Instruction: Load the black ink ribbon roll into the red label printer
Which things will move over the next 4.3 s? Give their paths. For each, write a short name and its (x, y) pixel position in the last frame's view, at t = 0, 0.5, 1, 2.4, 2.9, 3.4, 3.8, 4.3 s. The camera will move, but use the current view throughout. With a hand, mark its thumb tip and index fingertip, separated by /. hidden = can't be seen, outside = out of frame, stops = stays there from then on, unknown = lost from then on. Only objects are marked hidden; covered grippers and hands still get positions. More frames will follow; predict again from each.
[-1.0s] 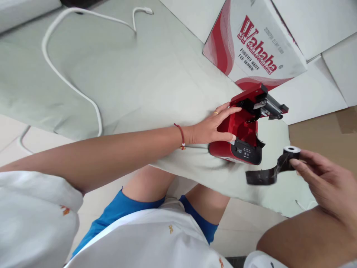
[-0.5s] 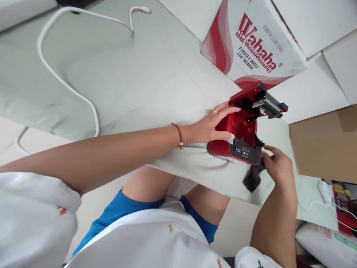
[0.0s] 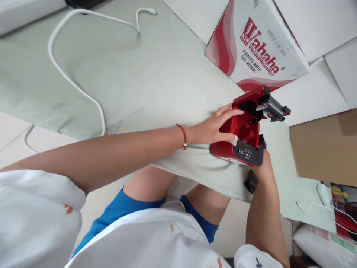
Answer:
black ink ribbon roll: hidden (323, 170) (248, 129) (242, 146) (243, 150) (246, 155) (245, 152) hidden
left hand: (237, 142)/(243, 113) (237, 142)/(245, 114) (237, 143)/(245, 115) (238, 145)/(247, 126) (236, 160)/(247, 156) (236, 162)/(245, 162) (233, 161)/(244, 161) (237, 166)/(260, 156)
right hand: (240, 145)/(243, 137) (334, 169)/(312, 160) (247, 129)/(243, 119) (240, 166)/(241, 153) (249, 160)/(246, 156) (300, 138)/(300, 124) (305, 125)/(297, 106) (256, 159)/(264, 137)

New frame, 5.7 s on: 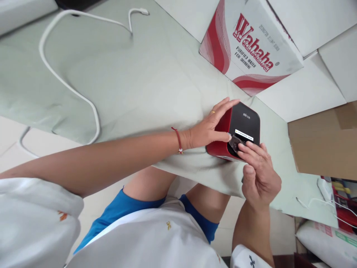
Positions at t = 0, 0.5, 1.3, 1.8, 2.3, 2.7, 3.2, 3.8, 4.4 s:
black ink ribbon roll: (249, 169) (249, 169) (249, 169) (249, 169) (249, 169) (249, 169) (253, 179) (267, 166) (239, 127)
black ink ribbon roll: (236, 144) (236, 144) (240, 133) (240, 130) (290, 130) (260, 151) hidden hidden hidden
right hand: (243, 165)/(236, 154) (249, 161)/(241, 156) (234, 130)/(230, 128) (237, 133)/(230, 125) (276, 134)/(285, 125) (243, 151)/(242, 144) (253, 154)/(257, 149) (271, 170)/(270, 161) (240, 128)/(238, 120)

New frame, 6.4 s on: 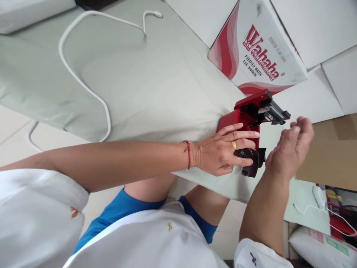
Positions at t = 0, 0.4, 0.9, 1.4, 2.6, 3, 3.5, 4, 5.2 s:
red label printer with hinged lid: (246, 130) (242, 134) stops
black ink ribbon roll: (250, 159) (250, 161) (252, 158) (252, 158) (252, 158) (252, 158) (247, 142) (281, 148) (253, 179)
left hand: (233, 162)/(250, 164) (234, 162)/(258, 159) (243, 136)/(246, 139) (241, 141)/(246, 128) (232, 142)/(251, 107) (236, 145)/(248, 106) (238, 140)/(246, 109) (239, 139)/(244, 112) (238, 138)/(245, 115)
right hand: (293, 131)/(301, 116) (283, 145)/(271, 135) (260, 152)/(255, 144) (260, 154)/(258, 144) (246, 165)/(245, 157) (253, 160)/(250, 151) (240, 136)/(233, 130) (276, 149)/(277, 141) (247, 154)/(249, 142)

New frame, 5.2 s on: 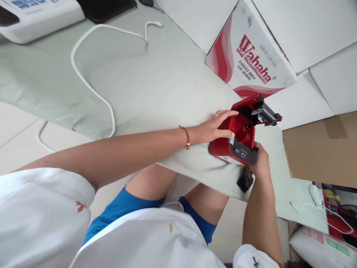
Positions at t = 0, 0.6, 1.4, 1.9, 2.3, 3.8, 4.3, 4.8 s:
black ink ribbon roll: hidden (289, 175) (241, 137) (240, 135) (239, 141) (243, 151) stops
left hand: (234, 137)/(240, 115) (234, 137)/(240, 116) (234, 137)/(240, 116) (233, 136)/(240, 116) (233, 136)/(240, 115) (233, 162)/(241, 166) (236, 159)/(252, 156) (239, 133)/(246, 133)
right hand: (243, 153)/(246, 142) (288, 173)/(284, 162) (239, 136)/(231, 131) (241, 135)/(236, 133) (234, 132)/(231, 139) unknown

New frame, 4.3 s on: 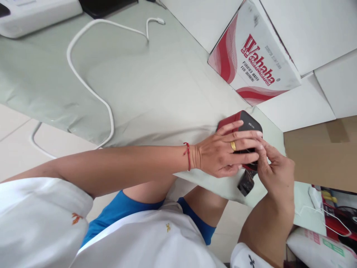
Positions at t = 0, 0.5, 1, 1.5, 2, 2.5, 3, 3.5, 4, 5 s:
black ink ribbon roll: (248, 179) (248, 179) (248, 179) (248, 179) (248, 179) (248, 179) (248, 179) (250, 178) (281, 181) (244, 144)
black ink ribbon roll: (247, 156) (247, 155) (247, 155) (247, 155) (246, 143) (258, 142) (256, 170) (259, 167) (262, 163) (262, 163)
left hand: (238, 163)/(255, 161) (242, 137)/(249, 136) (234, 144)/(246, 115) (235, 146)/(245, 109) (236, 145)/(242, 117) (238, 145)/(241, 119) (235, 144)/(241, 119) (236, 144)/(243, 119) stops
right hand: (257, 146)/(250, 140) (257, 145)/(250, 140) (246, 165)/(243, 153) (250, 167)/(247, 159) (243, 137)/(240, 132) (258, 144)/(259, 139) (243, 161)/(242, 155) (250, 166)/(257, 158) (274, 179)/(272, 171) (241, 133)/(237, 135)

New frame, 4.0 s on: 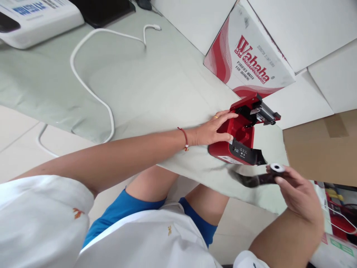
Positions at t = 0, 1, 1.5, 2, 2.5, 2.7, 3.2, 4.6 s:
black ink ribbon roll: (276, 174) (239, 139) (241, 133) (240, 139) (237, 139) stops
left hand: (232, 141)/(238, 117) (231, 140)/(239, 118) (233, 141)/(239, 118) (232, 140)/(238, 118) (235, 141)/(240, 116) (235, 141)/(242, 106) (238, 136)/(243, 118) (232, 142)/(241, 110)
right hand: (271, 175)/(270, 167) (237, 130)/(234, 132) (241, 135)/(239, 127) (235, 136)/(230, 129) (284, 119)/(292, 110) (270, 123)/(280, 113) (254, 153)/(255, 140) (237, 168)/(239, 156)

